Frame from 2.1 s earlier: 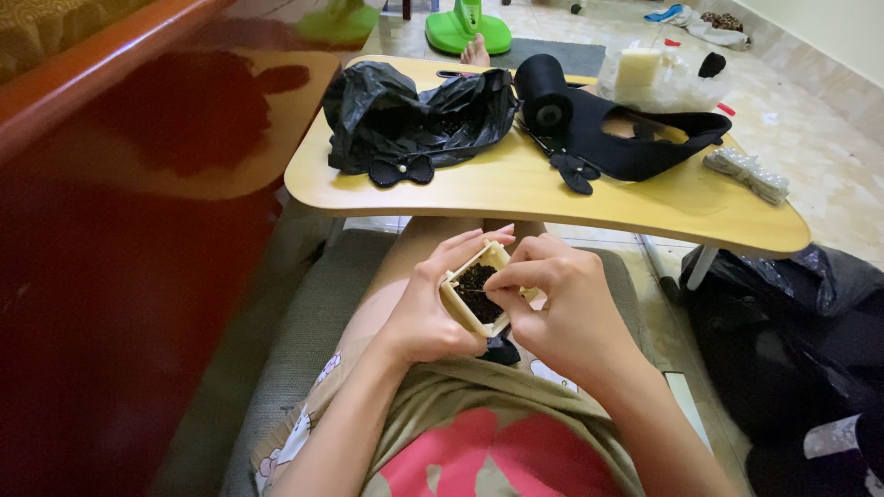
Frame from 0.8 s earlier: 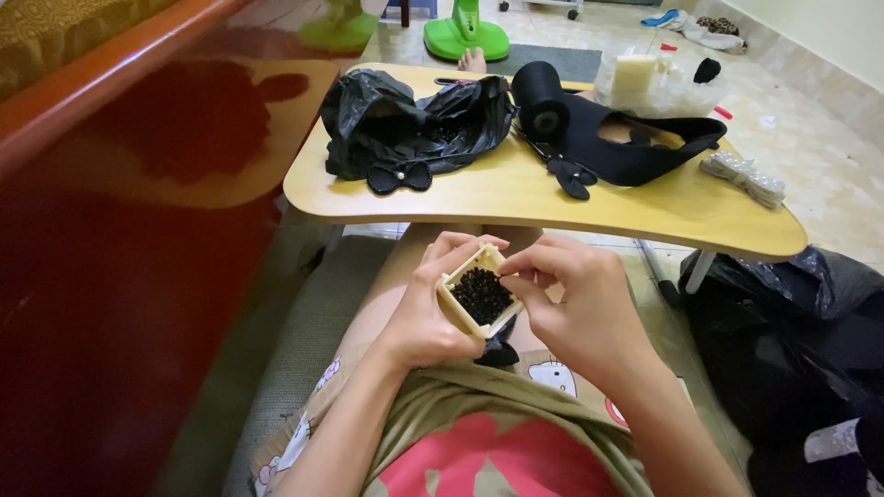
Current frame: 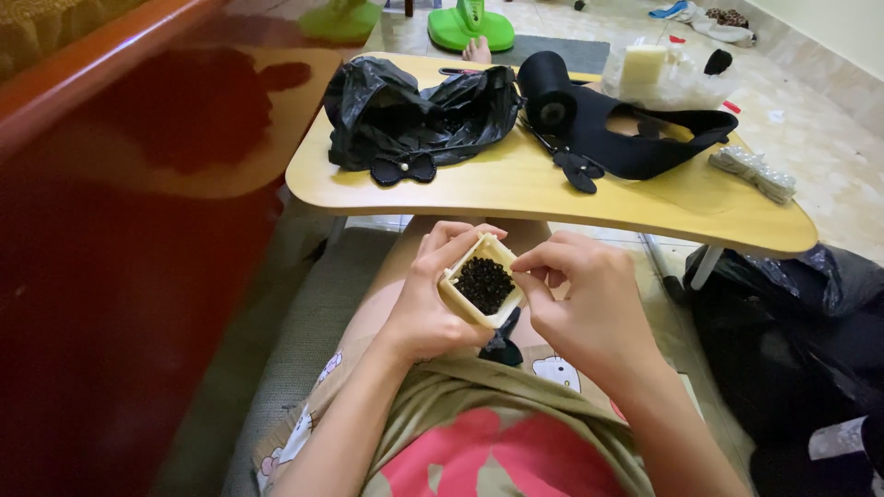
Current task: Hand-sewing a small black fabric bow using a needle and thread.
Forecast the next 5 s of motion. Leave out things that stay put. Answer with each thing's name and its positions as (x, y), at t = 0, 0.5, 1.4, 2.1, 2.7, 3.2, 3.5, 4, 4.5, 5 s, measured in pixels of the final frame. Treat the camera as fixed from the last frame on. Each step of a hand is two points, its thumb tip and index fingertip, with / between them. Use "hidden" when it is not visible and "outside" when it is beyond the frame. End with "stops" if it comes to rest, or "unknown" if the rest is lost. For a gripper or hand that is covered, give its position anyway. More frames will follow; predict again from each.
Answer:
sewing needle with thread: (506, 269) (487, 285) (499, 270) (481, 276) (474, 284) stops
left hand: (492, 336)/(505, 235) (493, 336)/(509, 235) (482, 334)/(492, 267) stops
right hand: (523, 276)/(510, 272) (508, 291)/(498, 295) (523, 273)/(511, 274) (503, 273)/(502, 286) (494, 283)/(491, 293) stops

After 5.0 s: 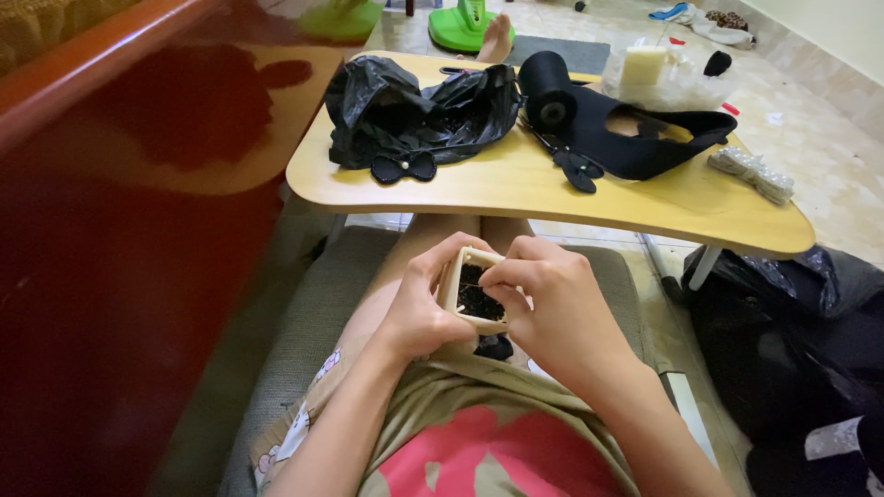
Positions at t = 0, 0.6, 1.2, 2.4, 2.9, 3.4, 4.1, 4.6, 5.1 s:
right hand: (496, 286)/(491, 295) (492, 291)/(478, 277) (502, 294)/(500, 304) (501, 294)/(500, 305) (502, 293)/(502, 306) (502, 293)/(504, 306) (499, 295)/(498, 306) (497, 295)/(495, 303) (503, 295)/(503, 306)

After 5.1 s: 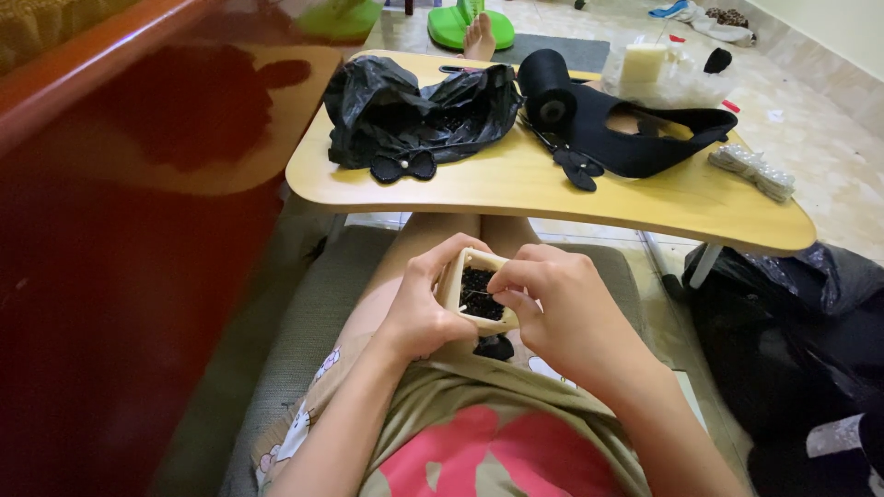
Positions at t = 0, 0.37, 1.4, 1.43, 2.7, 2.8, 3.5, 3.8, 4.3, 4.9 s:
sewing needle with thread: (479, 291) (477, 291) (479, 293) (479, 292) (477, 291) (477, 291) (477, 291) (477, 294) (476, 292) (505, 258)
right hand: (503, 293)/(502, 304) (501, 292)/(500, 303) (502, 291)/(501, 305) (502, 292)/(501, 305) (502, 292)/(499, 302) (502, 292)/(499, 303) (503, 294)/(501, 306) (501, 294)/(501, 307) (499, 294)/(488, 297) (506, 269)/(496, 234)

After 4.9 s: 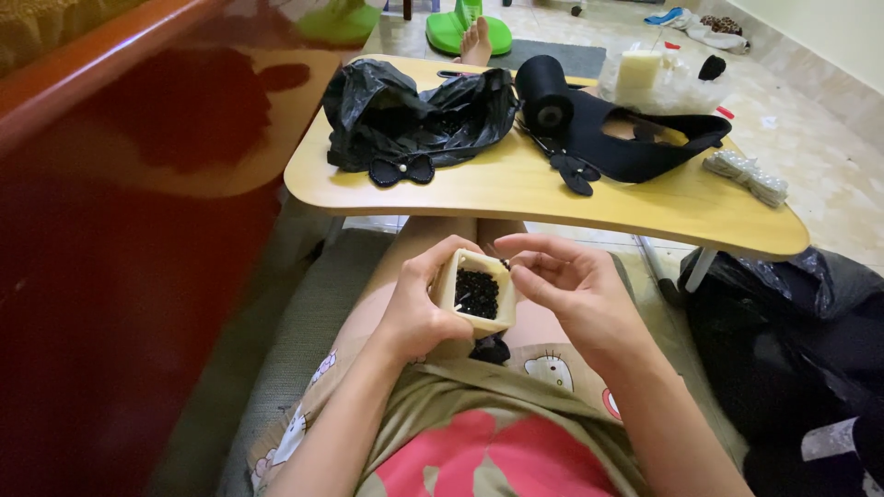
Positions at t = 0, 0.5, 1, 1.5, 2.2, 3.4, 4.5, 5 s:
cream plastic container of black beads: (475, 291) (466, 204) (491, 161) (526, 161) stops
black fabric bow with rhinestone: (490, 349) (490, 349) (490, 349) (490, 349) (490, 349) (510, 285) (530, 271) (529, 272)
sewing needle with thread: (503, 261) (573, 210) (607, 184) (562, 219) (567, 252) (553, 239) (551, 227) (549, 228)
left hand: (481, 327)/(491, 264) (494, 237)/(461, 164) (520, 187)/(427, 119) (566, 207)/(565, 200) (556, 261)/(552, 262) (536, 226)/(549, 239) (528, 244)/(535, 227) (525, 242)/(538, 225)
right hand: (504, 272)/(494, 238) (569, 218)/(562, 195) (609, 197)/(586, 182) (557, 230)/(564, 233) (604, 221)/(582, 233) (564, 238)/(560, 245) (562, 238)/(558, 220) (557, 241)/(556, 227)

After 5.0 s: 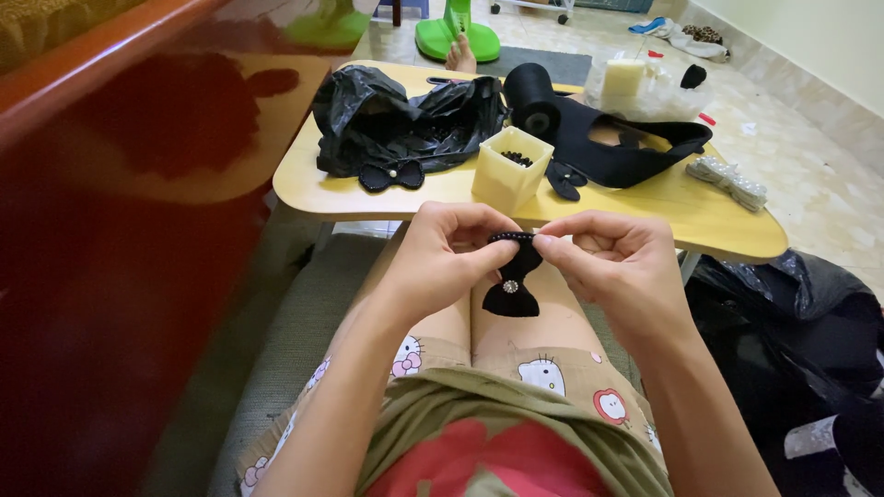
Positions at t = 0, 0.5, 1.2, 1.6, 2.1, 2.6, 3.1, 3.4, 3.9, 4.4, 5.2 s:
black fabric bow with rhinestone: (512, 277) (517, 282) (498, 266) (468, 260) (476, 254) (486, 254) (489, 252) (490, 250) (487, 246) (494, 258) (492, 288)
sewing needle with thread: (535, 233) (535, 237) (553, 238) (608, 222) (530, 224) (496, 225) (498, 227) (499, 227) (502, 226) (520, 231) (515, 252)
left hand: (512, 247)/(524, 230) (527, 246)/(530, 234) (501, 232)/(505, 225) (472, 225)/(473, 228) (479, 217)/(478, 222) (486, 220)/(490, 225) (486, 222)/(491, 226) (487, 222)/(489, 227) (497, 226)/(498, 226) (516, 245)/(520, 250) (510, 265)/(512, 262)
right hand: (543, 246)/(542, 233) (542, 249)/(543, 234) (566, 238)/(562, 234) (619, 219)/(618, 225) (537, 226)/(537, 226) (505, 236)/(491, 231) (506, 236)/(492, 229) (506, 234)/(494, 234) (506, 229)/(501, 228) (528, 216)/(523, 221) (512, 248)/(506, 252)

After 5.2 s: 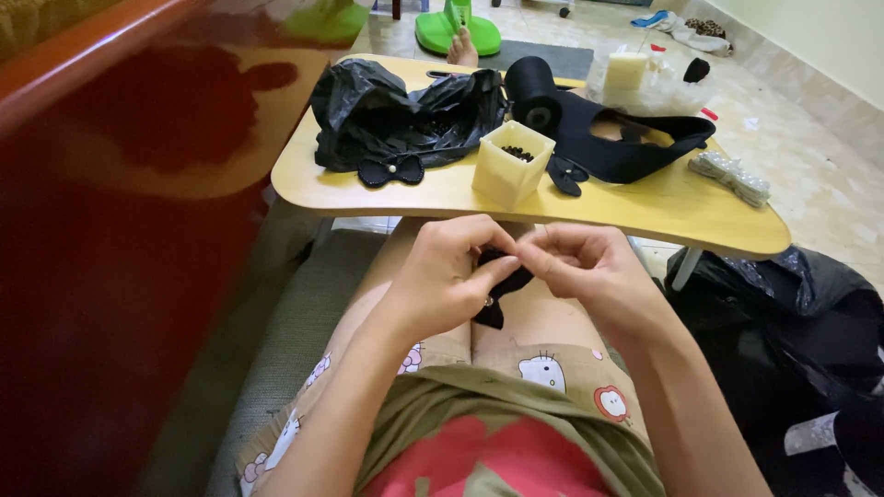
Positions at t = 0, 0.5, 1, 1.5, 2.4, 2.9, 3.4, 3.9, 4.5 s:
black fabric bow with rhinestone: (497, 287) (492, 270) (485, 269) (493, 270) (495, 271) (496, 274) (499, 276) (500, 275) (488, 286)
sewing needle with thread: (518, 248) (528, 244) (570, 215) (536, 237) (535, 241) (534, 243) (535, 244) (536, 245) (514, 261)
left hand: (513, 261)/(515, 259) (526, 252)/(524, 247) (515, 247)/(510, 247) (523, 249)/(519, 250) (522, 253)/(521, 254) (522, 257)/(522, 257) (526, 260)/(526, 259) (527, 263)/(526, 266) (516, 281)/(516, 279)
right hand: (515, 245)/(509, 249) (531, 243)/(526, 253) (576, 211)/(568, 214) (540, 230)/(536, 229) (537, 233)/(534, 238) (536, 237)/(534, 240) (535, 237)/(534, 243) (538, 242)/(538, 244) (515, 260)/(518, 258)

